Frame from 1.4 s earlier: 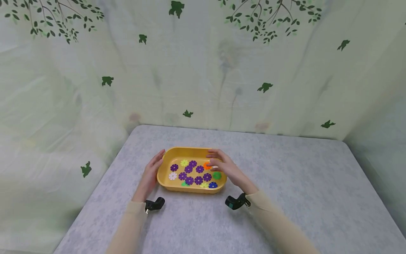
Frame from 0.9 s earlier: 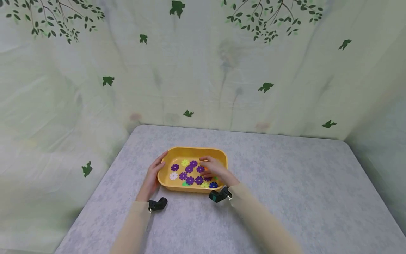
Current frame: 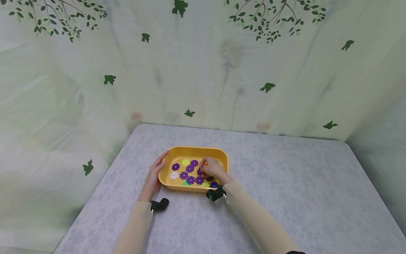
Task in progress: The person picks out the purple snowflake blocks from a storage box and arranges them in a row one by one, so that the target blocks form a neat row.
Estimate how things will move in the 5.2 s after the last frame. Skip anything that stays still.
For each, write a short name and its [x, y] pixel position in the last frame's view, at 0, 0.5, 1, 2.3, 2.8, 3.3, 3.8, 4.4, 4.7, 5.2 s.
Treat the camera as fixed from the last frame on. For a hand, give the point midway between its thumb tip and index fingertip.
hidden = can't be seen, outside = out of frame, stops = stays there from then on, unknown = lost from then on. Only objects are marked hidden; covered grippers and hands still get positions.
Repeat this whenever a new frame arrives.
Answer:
purple snowflake block: [200, 171] [204, 166] [235, 166] hidden [238, 177] stops
purple snowflake block: [200, 181] [200, 181] [200, 181] [200, 181] [200, 181] [199, 177] [199, 177] [199, 177] [200, 176] [225, 165]
right hand: [194, 169] [200, 162] [230, 162] [200, 163] [189, 174] [191, 175] [192, 175] [192, 175] [193, 173] [220, 161]

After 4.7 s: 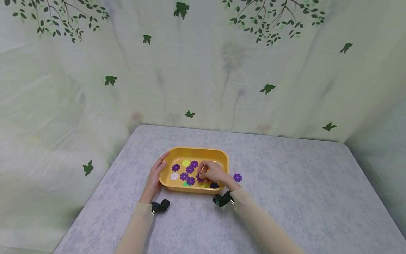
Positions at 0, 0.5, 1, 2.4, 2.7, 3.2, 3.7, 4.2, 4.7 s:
purple snowflake block: [200, 177] [226, 166] [249, 177] stops
purple snowflake block: [210, 178] [210, 178] [210, 178] [210, 178] [209, 178] [206, 178] [206, 170] [241, 168] [260, 180]
right hand: [193, 174] [220, 162] [245, 174] [199, 172] [198, 174] [197, 177] [200, 167] [235, 165] [255, 177]

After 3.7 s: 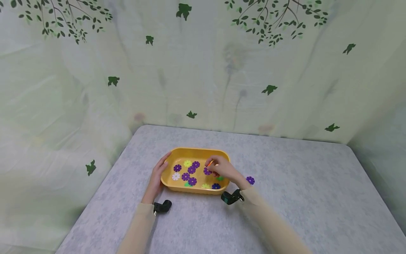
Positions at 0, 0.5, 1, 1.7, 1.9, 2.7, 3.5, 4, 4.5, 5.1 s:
purple snowflake block: [207, 171] [243, 169] [262, 181] stops
purple snowflake block: [192, 181] [192, 181] [192, 181] [192, 181] [192, 181] [191, 181] [201, 171] [236, 165] [272, 180] [275, 185]
right hand: [201, 167] [237, 166] [257, 178] [228, 162] [210, 164] [184, 177] [194, 167] [230, 161] [266, 174] [268, 177]

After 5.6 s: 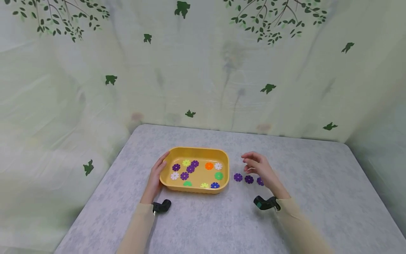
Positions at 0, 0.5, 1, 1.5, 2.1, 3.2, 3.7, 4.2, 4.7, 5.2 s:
purple snowflake block: [190, 169] [190, 169] [190, 169] [191, 171] [207, 162] [287, 183] stops
right hand: [237, 157] [196, 160] [183, 165] [184, 171] [199, 160] [280, 177] [277, 176] [244, 155] [198, 156] [188, 159]

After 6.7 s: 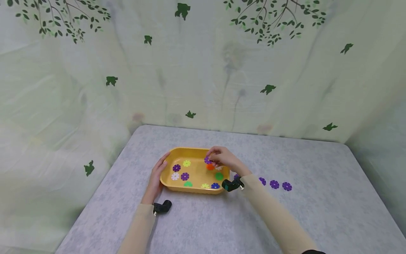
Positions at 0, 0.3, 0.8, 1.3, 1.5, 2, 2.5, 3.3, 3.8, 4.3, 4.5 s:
purple snowflake block: [208, 160] [228, 160] [277, 170] [300, 187] stops
purple snowflake block: [185, 176] [185, 176] [185, 176] [185, 176] [185, 176] [185, 176] [185, 176] [185, 176] [185, 176] [188, 174] [195, 169]
right hand: [202, 157] [223, 157] [270, 166] [296, 183] [296, 185] [274, 167] [221, 161] [179, 169] [177, 172] [182, 170] [189, 165]

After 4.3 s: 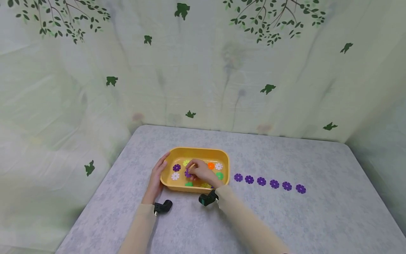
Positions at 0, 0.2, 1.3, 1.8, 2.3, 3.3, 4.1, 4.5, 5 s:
purple snowflake block: [188, 174] [195, 169] [283, 171] [314, 189] stops
purple snowflake block: [176, 168] [176, 168] [176, 168] [176, 168] [176, 168] [176, 168] [176, 169] [178, 168] [202, 157]
right hand: [182, 170] [189, 165] [278, 166] [309, 183] [296, 174] [183, 160] [169, 165] [171, 168] [197, 154]

